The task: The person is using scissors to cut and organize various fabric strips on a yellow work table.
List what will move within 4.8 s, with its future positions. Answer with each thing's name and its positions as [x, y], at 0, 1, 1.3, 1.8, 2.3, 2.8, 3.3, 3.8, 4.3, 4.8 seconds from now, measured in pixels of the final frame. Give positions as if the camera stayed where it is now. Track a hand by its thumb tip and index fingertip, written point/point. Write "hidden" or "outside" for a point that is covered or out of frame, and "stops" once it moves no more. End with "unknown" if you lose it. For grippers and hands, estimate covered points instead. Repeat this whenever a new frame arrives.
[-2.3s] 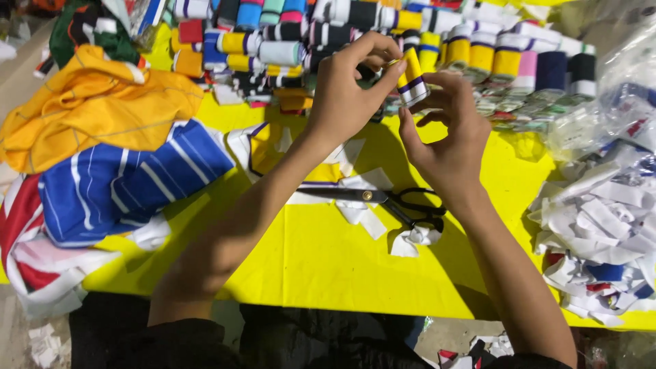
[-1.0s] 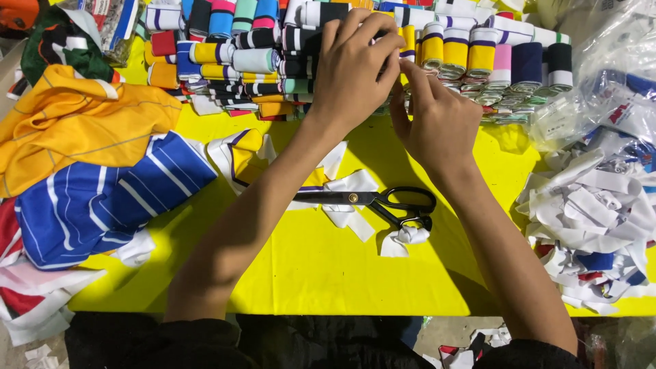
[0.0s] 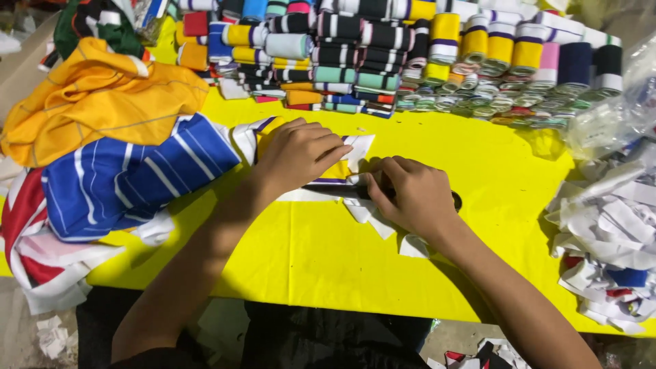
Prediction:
black scissors: [369, 190] [384, 188] [404, 163] [399, 162] [398, 159] [384, 164] [389, 170] [402, 161] [415, 166] [415, 166]
yellow, purple and white fabric strip: [258, 136] [258, 136] [258, 136] [258, 136] [258, 136] [258, 136] [258, 136] [258, 136] [258, 136] [335, 168]
yellow and purple strip with long white edging: [333, 170] [313, 152] [299, 137] [318, 156] [329, 162] [322, 176] [321, 178] [355, 189] [372, 164] [354, 222]
left hand: [349, 148]/[344, 149] [309, 140]/[316, 137] [284, 116]/[288, 110] [329, 160]/[329, 147] [327, 175]/[302, 182] [329, 170]/[333, 173] [323, 162]/[326, 172] [332, 176]/[343, 188] [356, 182]/[351, 161] [313, 129]/[325, 128]
right hand: [364, 179]/[372, 173] [380, 199]/[387, 182] [400, 176]/[411, 160] [405, 173]/[408, 154] [405, 168]/[409, 152] [367, 141]/[358, 129] [373, 177]/[377, 160] [382, 161]/[388, 145] [389, 145]/[384, 168] [369, 218]/[370, 239]

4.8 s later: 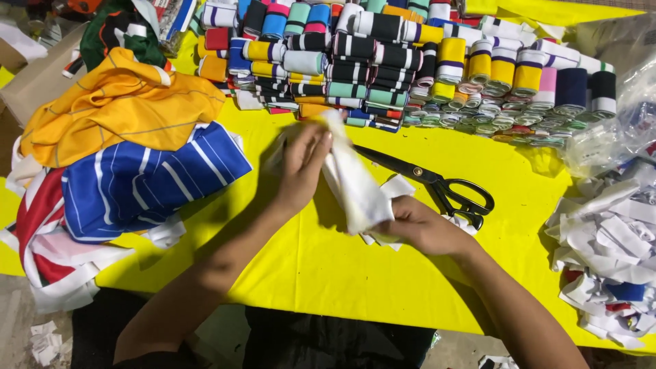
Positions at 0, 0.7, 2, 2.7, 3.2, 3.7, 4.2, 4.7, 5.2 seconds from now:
yellow, purple and white fabric strip: [348, 176] [358, 167] [360, 175] [352, 200] [366, 185] [336, 171] [325, 142] [320, 137] [302, 149]
yellow and purple strip with long white edging: [394, 191] [394, 191] [394, 191] [394, 191] [394, 191] [394, 191] [363, 174] [359, 172] [380, 167]
left hand: [330, 138]/[340, 138] [362, 175]/[382, 167] [355, 164]/[345, 123] [363, 170]/[352, 118] [370, 197]/[372, 151] [331, 146]/[324, 95] [358, 202]/[346, 164] [320, 166]/[323, 143] [321, 160]/[306, 135]
right hand: [379, 226]/[380, 247] [373, 183]/[371, 193] [359, 213]/[358, 217] [380, 180]/[379, 172] [409, 156]/[402, 165] [360, 218]/[360, 190] [400, 172]/[388, 200] [381, 189]/[383, 190] [396, 173]/[403, 169]

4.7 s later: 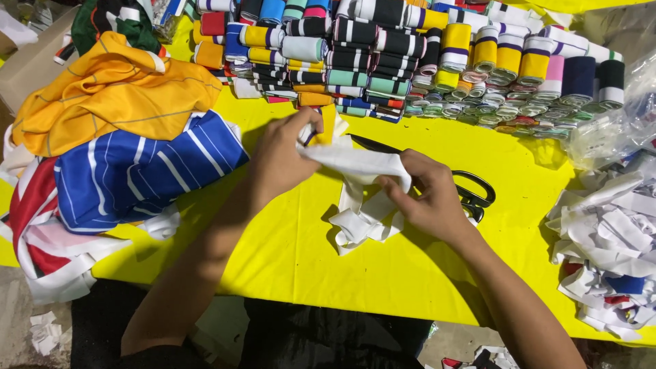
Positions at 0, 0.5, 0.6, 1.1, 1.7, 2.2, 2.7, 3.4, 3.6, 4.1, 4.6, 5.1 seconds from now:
black scissors: [436, 174] [436, 174] [436, 174] [436, 174] [436, 174] [436, 174] [414, 171] [415, 182] [420, 191] [428, 191] [415, 191] [409, 193]
yellow, purple and white fabric strip: [320, 127] [301, 136] stops
yellow and purple strip with long white edging: [359, 164] [380, 160] [380, 158] [356, 169] [355, 150] [356, 158] [345, 181] [337, 206] [340, 187] [335, 168] [341, 156] [346, 154]
small white fabric scrap: [463, 218] [463, 218] [463, 218] [463, 218] [463, 218] [463, 218] [463, 218] [445, 227] [474, 225] [497, 214] [484, 220] [477, 225]
left hand: [320, 157]/[322, 134] [321, 152]/[305, 126] [357, 174]/[348, 175] [360, 159]/[369, 174] [359, 154]/[354, 123] [368, 175]/[369, 158] [338, 175]/[350, 151] [340, 167]/[345, 129] [344, 161]/[346, 122] [338, 159]/[342, 114] [344, 171]/[353, 127] [350, 181]/[361, 129]
right hand: [381, 181]/[383, 182] [396, 165]/[403, 161] [396, 160]/[399, 163] [367, 201]/[365, 181] [374, 185]/[371, 179] [374, 192]/[376, 176] [442, 205]/[445, 179] [460, 205]/[436, 186] [447, 215]/[447, 212] [466, 215]/[456, 192] [455, 225]/[448, 203] [442, 226]/[440, 209]

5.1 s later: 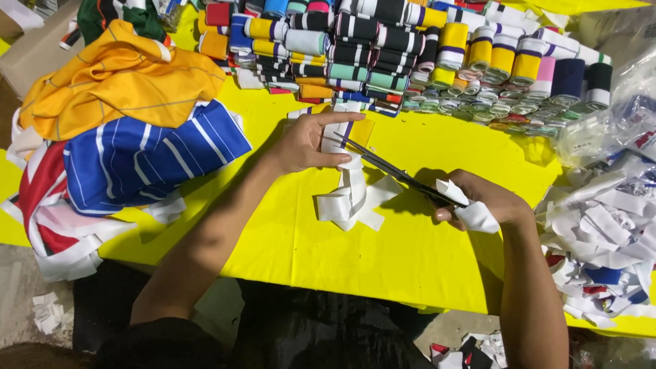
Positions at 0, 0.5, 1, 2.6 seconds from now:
right hand: [437, 212]/[435, 197] [434, 213]/[436, 207] [434, 215]/[441, 221] unknown

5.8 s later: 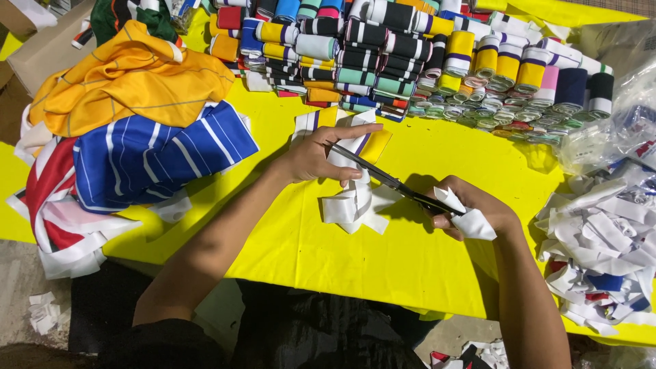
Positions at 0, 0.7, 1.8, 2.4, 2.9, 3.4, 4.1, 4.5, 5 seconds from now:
black scissors: [395, 184] [395, 182] [393, 182] [409, 183] [414, 195] [405, 175] [405, 171] [403, 170] [402, 179]
yellow and purple strip with long white edging: [364, 145] [363, 141] [368, 143] [355, 119] [346, 116] [345, 136] [340, 121] [332, 118] [337, 120]
small white fabric scrap: [467, 217] [467, 215] [463, 215] [484, 220] [492, 232] [463, 221] [460, 220] [453, 219] [456, 227]
left hand: [355, 177]/[376, 124] [356, 176]/[374, 119] [363, 187]/[382, 125] [353, 161]/[354, 98] [332, 126]/[347, 95] [341, 135]/[351, 97] [347, 139]/[338, 108] [341, 136]/[325, 101] [343, 131]/[328, 96]
right hand: [430, 223]/[439, 229] [428, 218]/[440, 228] [425, 218]/[443, 229] [444, 222]/[457, 233] [452, 229]/[462, 239] [420, 214]/[433, 228] [420, 209]/[433, 227] [416, 207]/[424, 223] [414, 212]/[418, 224]

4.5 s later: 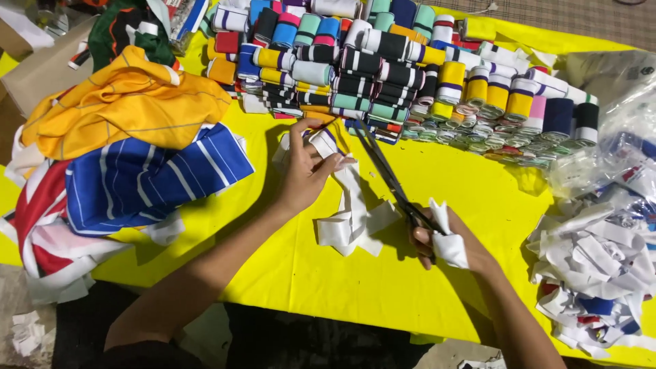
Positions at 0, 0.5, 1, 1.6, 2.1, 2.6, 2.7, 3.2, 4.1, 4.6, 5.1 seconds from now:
black scissors: [398, 193] [397, 200] [393, 200] [398, 178] [400, 188] [392, 195] [393, 197] [390, 196] stops
yellow and purple strip with long white edging: [328, 141] [333, 143] [338, 146] [360, 131] [350, 122] [342, 117] [346, 119] [353, 126] stops
small white fabric scrap: [448, 242] [450, 249] [444, 244] [443, 230] [447, 238] [446, 245] [447, 246] [444, 251] [440, 255] stops
left hand: [338, 159]/[322, 124] [339, 154]/[325, 119] [343, 160]/[320, 131] [366, 144]/[358, 121] [349, 142]/[338, 114] [333, 133]/[328, 108] [337, 134]/[331, 109] [350, 149]/[341, 111] [358, 165]/[349, 111] stops
right hand: [411, 230]/[419, 245] [409, 234]/[413, 245] [419, 236]/[414, 244] [414, 217]/[399, 224] [410, 224]/[413, 238] [409, 233]/[416, 248] [408, 234]/[416, 250] [404, 237]/[413, 251] [400, 241]/[409, 252] stops

